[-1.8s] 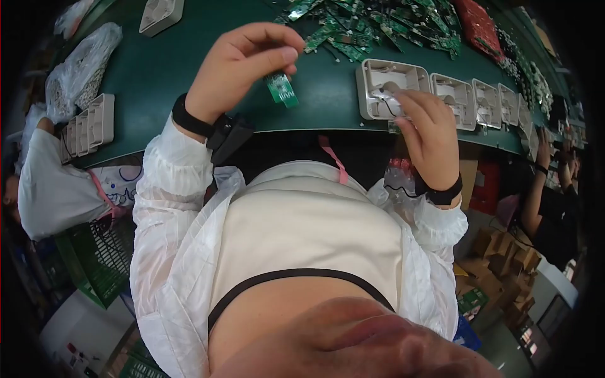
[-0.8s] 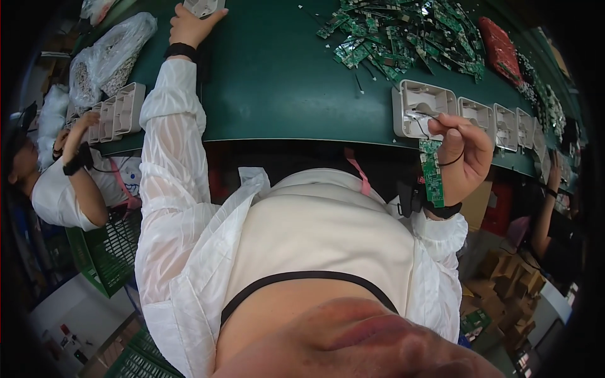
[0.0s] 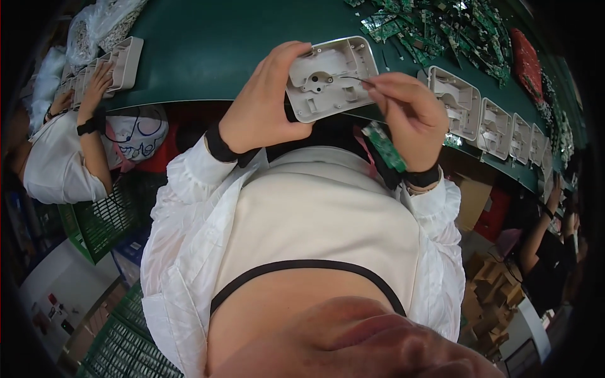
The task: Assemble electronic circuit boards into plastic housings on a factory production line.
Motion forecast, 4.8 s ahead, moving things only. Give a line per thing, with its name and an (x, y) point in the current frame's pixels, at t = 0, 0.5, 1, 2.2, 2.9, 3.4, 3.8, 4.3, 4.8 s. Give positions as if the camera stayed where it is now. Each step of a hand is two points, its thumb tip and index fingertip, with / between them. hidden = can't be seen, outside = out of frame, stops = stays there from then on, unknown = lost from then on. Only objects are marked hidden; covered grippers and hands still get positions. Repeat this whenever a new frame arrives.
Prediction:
white plastic housing: (331, 78) (337, 79) (341, 82) (345, 82) (347, 83) (338, 70) (332, 69) (338, 75) (342, 75)
green circuit board with black wire: (384, 146) (346, 130) (346, 133) (338, 142) (338, 131) (341, 113) (351, 111) (340, 125) (333, 126)
left hand: (307, 115)/(309, 46) (310, 118)/(306, 40) (315, 122)/(311, 46) (324, 133)/(320, 56) (318, 124)/(313, 52) (320, 113)/(297, 35) (316, 112)/(292, 35) (319, 116)/(303, 42) (314, 120)/(301, 39)
right hand: (381, 95)/(379, 86) (363, 106)/(350, 98) (365, 110)/(355, 102) (345, 106)/(347, 99) (349, 109)/(344, 90) (349, 124)/(347, 99) (362, 116)/(352, 99) (352, 133)/(345, 120) (343, 123)/(340, 111)

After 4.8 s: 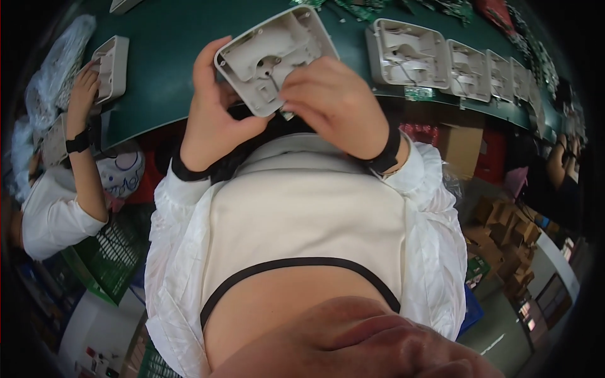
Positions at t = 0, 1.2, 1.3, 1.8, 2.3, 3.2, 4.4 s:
white plastic housing: (276, 60) (342, 66) (348, 64) (354, 62) (360, 64) (464, 79) (495, 84)
green circuit board with black wire: (287, 113) (338, 107) (344, 106) (348, 104) (353, 107) (458, 111) hidden
white plastic housing: (409, 54) (409, 54) (409, 54) (409, 54) (409, 54) (488, 78) (518, 88)
white plastic housing: (468, 71) (468, 71) (468, 71) (468, 71) (472, 71) (510, 91) (531, 101)
white plastic housing: (499, 76) (499, 74) (501, 75) (505, 76) (507, 79) (529, 97) hidden
white plastic housing: (520, 79) (520, 79) (520, 79) (525, 79) (528, 83) (542, 104) hidden
left hand: (268, 113)/(229, 37) (294, 107)/(299, 30) (299, 104)/(306, 26) (304, 102)/(312, 29) (302, 105)/(300, 43) (422, 121)/(431, 81) (301, 53)/(296, 7)
right hand: (298, 107)/(289, 97) (479, 77)/(489, 79) (481, 77)/(490, 80) (478, 76)/(496, 72) (445, 74)/(487, 61) (496, 88)/(517, 84) (479, 101)/(482, 93)

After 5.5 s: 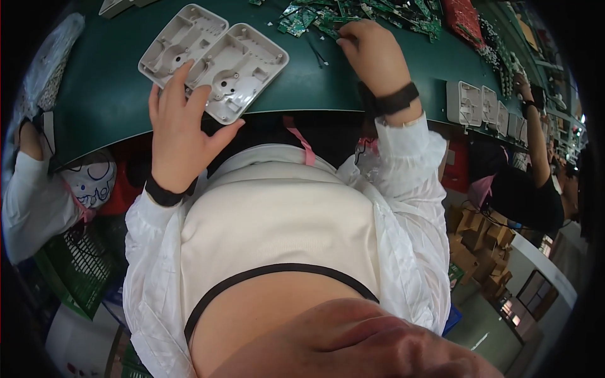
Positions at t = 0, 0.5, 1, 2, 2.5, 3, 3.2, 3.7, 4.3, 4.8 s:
white plastic housing: (237, 73) (262, 72) (259, 75) (264, 78) (264, 76) (259, 89) (256, 91) (266, 79) (406, 81) (432, 84)
white plastic housing: (181, 44) (177, 73) (177, 73) (177, 73) (177, 73) (177, 73) (177, 73) (177, 73) (177, 73) (200, 49)
green circuit board with black wire: hidden hidden (379, 47) (340, 61) (334, 71) (290, 121) (287, 124) (278, 125) (398, 124) (429, 114)
left hand: (228, 121)/(202, 90) (244, 119)/(235, 78) (253, 108)/(222, 41) (264, 120)/(235, 50) (262, 115)/(229, 48) (267, 129)/(206, 77) (264, 133)/(206, 76) (259, 123)/(224, 59) (181, 100)/(130, 55) (196, 95)/(152, 49)
right hand: (351, 39)/(353, 30) (390, 4)/outside (343, 47)/(339, 37) (295, 90)/(296, 78) (337, 72)/(338, 57) (311, 124)/(297, 113) (305, 128)/(296, 116) (279, 122)/(278, 110) (400, 122)/(399, 112) (432, 110)/(434, 103)

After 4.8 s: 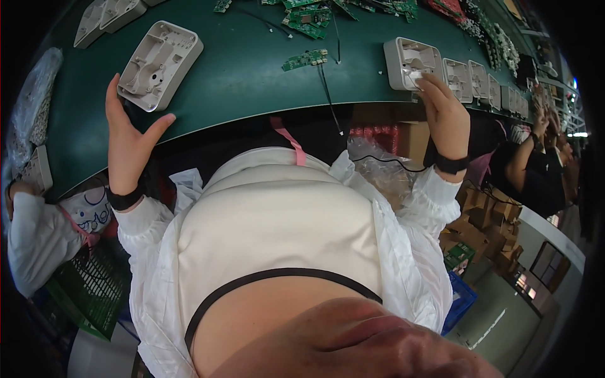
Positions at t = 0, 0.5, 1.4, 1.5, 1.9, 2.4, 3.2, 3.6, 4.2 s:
white plastic housing: (161, 66) (163, 76) (216, 91) (216, 92) (213, 91) (213, 93) (211, 88) stops
green circuit board with black wire: (305, 60) (305, 60) (290, 45) (285, 46) (275, 49) (270, 54) (263, 60) (271, 65) (244, 102)
left hand: (168, 112)/(119, 74) (173, 114)/(116, 80) (233, 140)/(181, 68) (234, 141)/(183, 69) (231, 141)/(177, 71) (231, 142)/(177, 71) (225, 139)/(174, 73) (220, 135)/(173, 71) (223, 139)/(172, 74)
right hand: (418, 93)/(420, 84) (335, 116)/(342, 110) (244, 96)/(238, 86) (242, 96)/(236, 88) (236, 103)/(231, 93) (232, 103)/(224, 93) (231, 105)/(223, 96) (291, 68)/(293, 48) (252, 105)/(243, 87)

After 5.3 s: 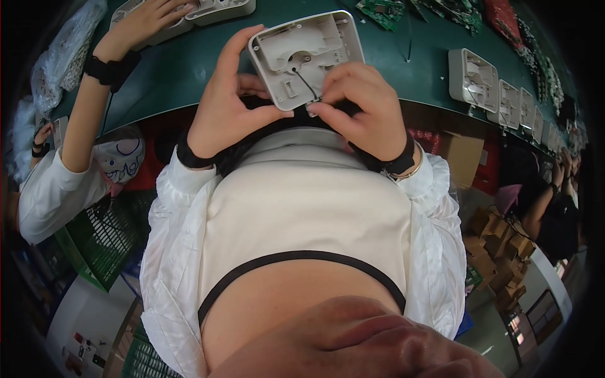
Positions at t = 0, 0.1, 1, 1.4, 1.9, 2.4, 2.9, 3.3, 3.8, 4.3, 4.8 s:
white plastic housing: (307, 59) (304, 58) (412, 84) (426, 58) stops
green circuit board with black wire: (314, 110) (316, 109) (409, 126) (422, 97) hidden hidden hidden hidden hidden hidden hidden
white plastic housing: (222, 9) (222, 9) (222, 9) (222, 9) (222, 9) outside (279, 32) (273, 43) (283, 46) (292, 49) (293, 47)
green circuit board with black wire: hidden hidden hidden (407, 7) (373, 37) (446, 45) (470, 78) (419, 42) (375, 35) (361, 40) (363, 35)
left hand: (285, 116)/(259, 29) (286, 117)/(258, 29) (379, 37)/(397, 34) outside (367, 95)/(406, 81) (267, 7)/outside (240, 69)/(249, 58) (250, 92)/(223, 39) (280, 77)/(219, 29) (289, 96)/(253, 24) (277, 95)/(245, 24)
right hand: (321, 111)/(321, 98) (318, 107)/(317, 91) (414, 125)/(413, 116) (427, 95)/(425, 87) (404, 44)/(377, 49) (421, 54)/(414, 39) (406, 58)/(410, 40) (355, 55)/(354, 44) (307, 55)/(306, 42) (300, 63)/(298, 58) (325, 58)/(326, 46)

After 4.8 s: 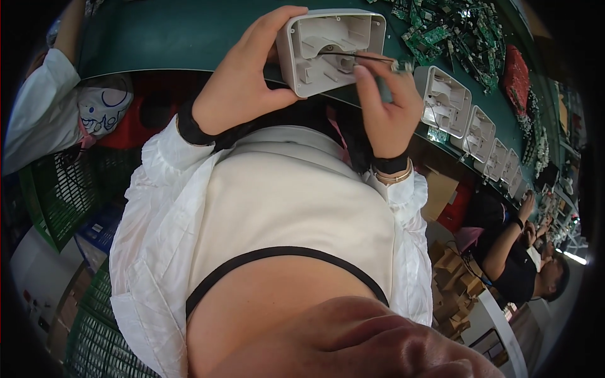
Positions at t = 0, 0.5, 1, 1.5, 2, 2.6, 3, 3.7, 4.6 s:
white plastic housing: (332, 51) (331, 48) (329, 50) (333, 56) (329, 53) (326, 53) (346, 67) (385, 73) (385, 74)
green circuit board with black wire: (402, 66) (391, 60) (329, 100) (331, 102) (321, 104) (320, 101) (338, 119) (371, 112) (375, 115)
white plastic housing: outside outside outside outside outside outside outside outside (288, 24)
left hand: (299, 91)/(300, 11) (310, 91)/(308, 1) (310, 88)/(290, 11) (311, 97)/(290, 24) (303, 95)/(293, 10) (297, 94)/(294, 13) (313, 105)/(306, 16) outside (264, 69)/(259, 31)
right hand: (358, 72)/(364, 62) (384, 65)/(393, 56) (338, 110)/(334, 93) (337, 114)/(336, 99) (334, 102)/(334, 89) (325, 100)/(324, 81) (342, 117)/(338, 102) (384, 107)/(385, 93) (476, 5)/outside

